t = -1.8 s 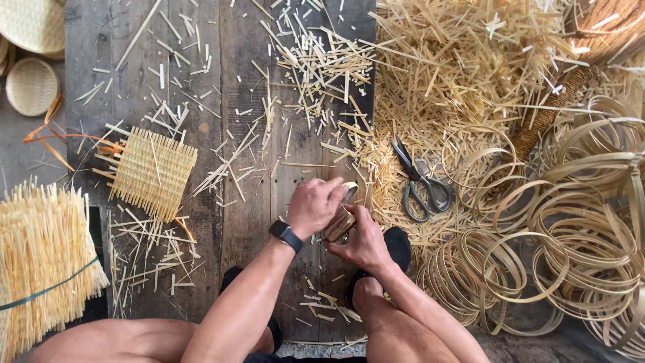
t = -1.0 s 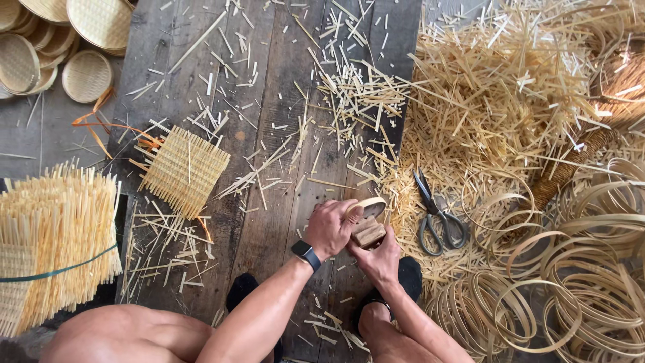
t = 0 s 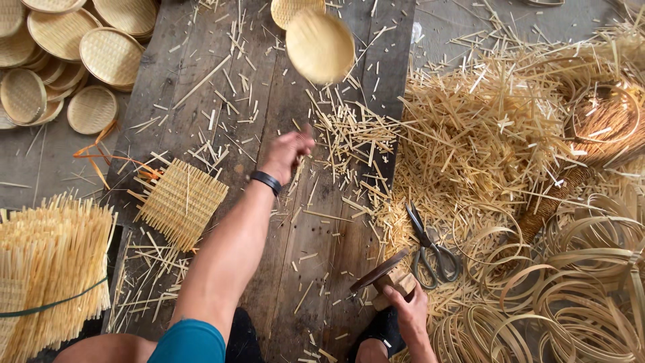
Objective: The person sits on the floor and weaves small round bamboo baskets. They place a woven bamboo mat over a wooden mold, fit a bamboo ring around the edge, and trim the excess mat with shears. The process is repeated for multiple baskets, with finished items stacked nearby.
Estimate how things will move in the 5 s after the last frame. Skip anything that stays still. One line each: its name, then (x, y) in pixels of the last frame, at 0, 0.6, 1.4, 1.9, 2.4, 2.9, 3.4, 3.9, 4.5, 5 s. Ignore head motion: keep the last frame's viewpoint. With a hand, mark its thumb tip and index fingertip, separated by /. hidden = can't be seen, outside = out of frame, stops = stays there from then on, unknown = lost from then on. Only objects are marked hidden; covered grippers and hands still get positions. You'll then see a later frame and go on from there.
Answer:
small round bamboo basket: (319, 46) (283, 15) stops
round wooden mold with block handle: (386, 276) (335, 257) (337, 251) (335, 278) hidden hidden hidden hidden hidden hidden
woven bamboo mat: (181, 204) (181, 204) (168, 148) (348, 243) (338, 241) (346, 241) (358, 252) stops
bamboo ring: hidden hidden hidden hidden hidden hidden (508, 238) (407, 322) outside (383, 338)
left hand: (311, 140)/(304, 134) (318, 235)/(315, 237) (167, 167)/(165, 175) (323, 272)/(332, 259) (310, 239)/(305, 236) (316, 242)/(313, 237) (303, 231)/(286, 212) (399, 289)/(403, 281) (359, 273)/(394, 297) (351, 267)/(356, 285)
right hand: (389, 290)/(396, 276) (367, 258)/(360, 249) (368, 256)/(363, 257) (397, 245)/(391, 241) (368, 252)/(370, 250) (376, 251)/(379, 246) (485, 247)/(488, 248) (461, 314)/(461, 291) (367, 346)/(364, 334) (414, 272)/(415, 262)

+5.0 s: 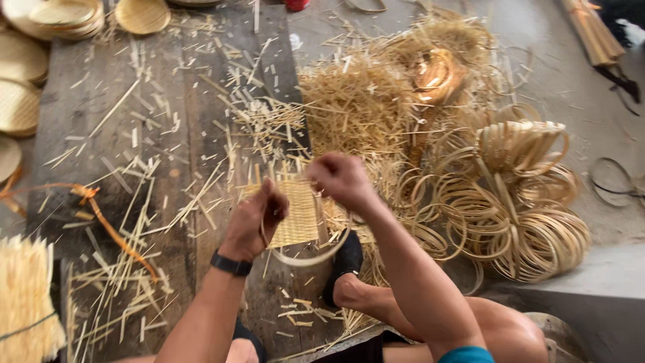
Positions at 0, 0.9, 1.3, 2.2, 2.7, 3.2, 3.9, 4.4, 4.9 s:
bamboo ring: (307, 230) (285, 211) (283, 197) (278, 207) (281, 207) (279, 207) (285, 204) (286, 209) (286, 210)
left hand: (264, 182)/(275, 202) (247, 176)/(244, 195) (244, 179)/(246, 197) (251, 211)/(249, 212) (254, 213)/(249, 213) (251, 213)/(248, 214) (274, 175)/(271, 173) (276, 178)/(272, 177) (275, 180)/(273, 177)
right hand: (309, 170)/(311, 172) (326, 169)/(332, 193) (322, 172)/(320, 182) (305, 197)/(308, 191) (307, 197)/(308, 192) (306, 199)/(309, 193) (284, 229)/(283, 244) (286, 233)/(287, 246) (290, 235)/(293, 245)

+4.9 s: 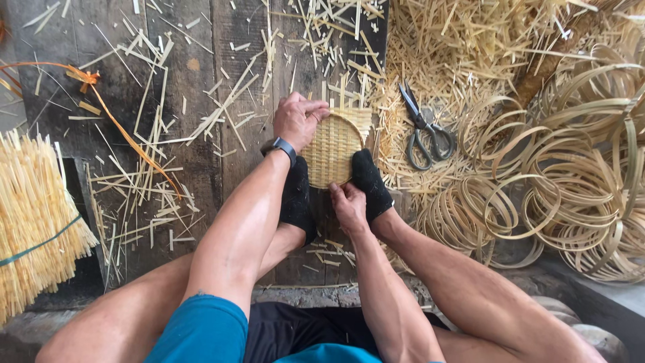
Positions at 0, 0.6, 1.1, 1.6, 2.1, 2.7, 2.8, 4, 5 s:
round wooden mold with block handle: hidden hidden hidden hidden (326, 141) (341, 168) (341, 168) (340, 141) (334, 145)
woven bamboo mat: (334, 148) (323, 145) (319, 149) (314, 152) (327, 163) (339, 170) (339, 170) (339, 139) (332, 144)
bamboo ring: (331, 152) (323, 146) (319, 150) (314, 153) (327, 163) (339, 170) (339, 170) (339, 139) (332, 144)
metal shears: (423, 129) (423, 129) (423, 129) (423, 129) (423, 129) (423, 129) (423, 129) (414, 144) (397, 173)
left hand: (326, 113)/(324, 105) (319, 105)/(319, 109) (294, 114)/(282, 109) (284, 136)/(283, 136) (300, 165)/(303, 157) (271, 175)/(268, 169) (268, 168)/(265, 162) (349, 163)/(314, 130) (355, 158)/(302, 135)
right hand: (329, 182)/(329, 193) (331, 102)/(335, 110) (295, 105)/(304, 110) (300, 106)/(312, 106) (382, 133)/(365, 143) (399, 184)/(410, 125) (353, 199)/(360, 140) (414, 171)/(414, 165) (392, 186)/(412, 175)

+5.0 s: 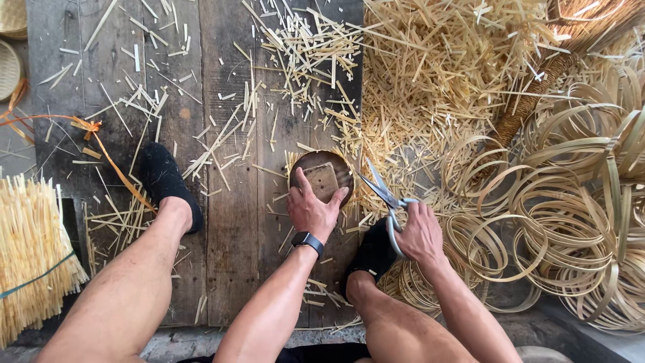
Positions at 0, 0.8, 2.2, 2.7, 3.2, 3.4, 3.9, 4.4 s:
round wooden mold with block handle: (321, 179) (325, 180) (329, 190) (331, 190) (328, 190) (325, 191) stops
woven bamboo mat: (321, 178) (325, 180) (329, 190) (331, 190) (328, 190) (325, 191) stops
bamboo ring: (321, 178) (325, 180) (329, 190) (331, 190) (328, 190) (325, 191) stops
metal shears: (391, 205) (375, 180) (376, 188) (373, 183) (372, 183) (372, 188) (371, 186) (369, 182)
left hand: (346, 190)/(296, 168) (342, 198)/(304, 159) (323, 210)/(332, 166) (338, 215)/(321, 166) (330, 218)/(326, 168) (327, 221)/(320, 166) (321, 214)/(314, 173) (332, 217)/(305, 169)
right hand: (386, 218)/(409, 206) (385, 198)/(402, 188) (383, 195)/(400, 190) (387, 191)/(397, 179) (375, 198)/(397, 178) (386, 195)/(397, 187) stops

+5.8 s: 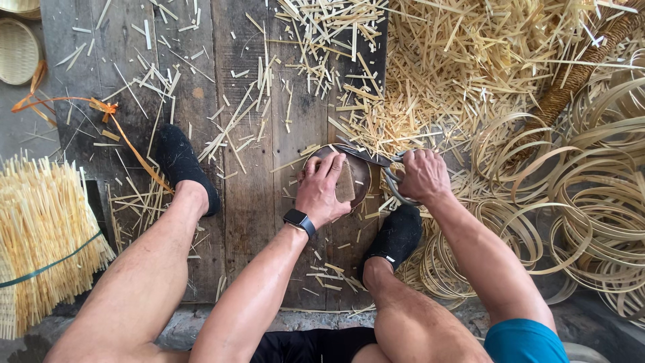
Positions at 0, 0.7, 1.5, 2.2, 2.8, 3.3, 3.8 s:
round wooden mold with block handle: (340, 177) (340, 174) (337, 178) (345, 188) (349, 188) (347, 187) (348, 179)
woven bamboo mat: (340, 177) (341, 174) (339, 178) (346, 186) (351, 185) (349, 186) (351, 180)
bamboo ring: (340, 177) (341, 174) (339, 178) (346, 186) (351, 185) (349, 186) (351, 180)
metal shears: (385, 163) (468, 210) (474, 68) (436, 146) stops
heap of bamboo trimmings: (464, 50) (464, 50) outside (471, 16) stops
left hand: (345, 205)/(342, 154) (336, 208)/(348, 155) (336, 210)/(341, 155) (344, 154)/(340, 151) (351, 145)/(347, 147) (323, 173)/(316, 169) (329, 191)/(332, 202)
right hand: (397, 172)/(413, 161) (452, 223)/(466, 218) (459, 78)/(501, 82) (383, 178)/(388, 169) (377, 177)/(385, 174) (377, 188)/(381, 185) (376, 184)/(371, 190)

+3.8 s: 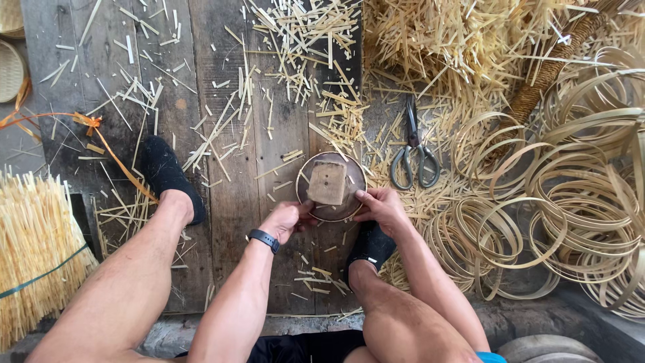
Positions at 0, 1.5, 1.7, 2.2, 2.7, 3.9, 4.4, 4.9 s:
round wooden mold with block handle: (330, 186) (344, 194) (344, 203) (362, 209) (366, 211) (381, 183) (361, 169) (361, 169)
woven bamboo mat: (331, 187) (338, 173) (316, 185) (286, 168) (261, 129) outside outside hidden
bamboo ring: (331, 187) (338, 173) (316, 185) (286, 168) (261, 129) outside outside hidden
left hand: (311, 198)/(315, 209) (327, 172)/(328, 169) (300, 158)/(305, 176) (249, 157)/(263, 162) (241, 146)/(245, 153) (25, 321)/(21, 312) (22, 303)/(13, 323) (17, 285)/(21, 291)
right hand: (357, 190)/(353, 196) (334, 205)/(352, 183) (349, 210)/(355, 184) (377, 213)/(373, 192) (381, 216)/(372, 197) (393, 185)/(394, 172) (380, 185)/(384, 181) (237, 187)/(255, 178)

